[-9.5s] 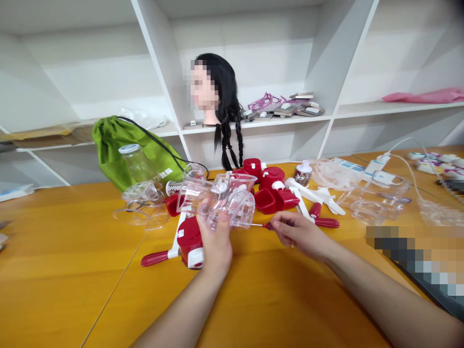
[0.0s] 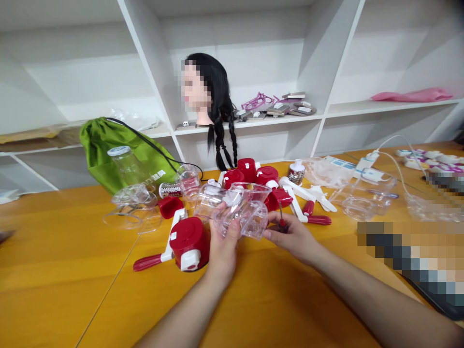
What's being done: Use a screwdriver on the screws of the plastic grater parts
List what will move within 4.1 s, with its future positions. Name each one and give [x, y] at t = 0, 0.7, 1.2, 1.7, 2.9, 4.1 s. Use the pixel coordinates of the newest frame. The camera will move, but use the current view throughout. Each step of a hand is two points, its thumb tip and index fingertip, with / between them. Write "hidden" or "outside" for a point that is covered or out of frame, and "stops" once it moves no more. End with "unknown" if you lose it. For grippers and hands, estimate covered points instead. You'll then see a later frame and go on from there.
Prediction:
clear plastic grater body: [233, 209] [240, 210] [244, 214] [232, 214] [227, 209] [216, 204]
small red-handled screwdriver: [282, 222] [281, 224] [282, 225] [286, 208] [276, 215] [275, 215]
left hand: [233, 219]/[224, 207] [216, 209]/[239, 201] [224, 214]/[246, 211] [214, 212]/[239, 211] [203, 212]/[223, 206] [205, 214]/[209, 204]
right hand: [260, 233]/[262, 231] [258, 235]/[261, 207] [258, 238]/[259, 205] [275, 213]/[268, 200] [274, 218]/[270, 213] [267, 219]/[264, 215]

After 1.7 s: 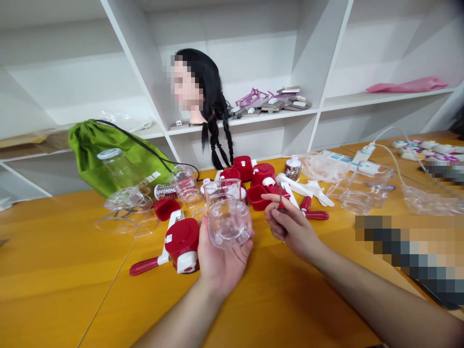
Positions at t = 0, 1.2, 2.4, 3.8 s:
clear plastic grater body: [228, 215] [222, 210] [211, 204] [210, 206]
small red-handled screwdriver: [281, 206] [272, 214] stops
left hand: [208, 213]/[234, 211] [197, 214]/[218, 207] [198, 215]/[204, 205] [185, 213]/[208, 203]
right hand: [271, 211]/[263, 198] [270, 216]/[265, 211] stops

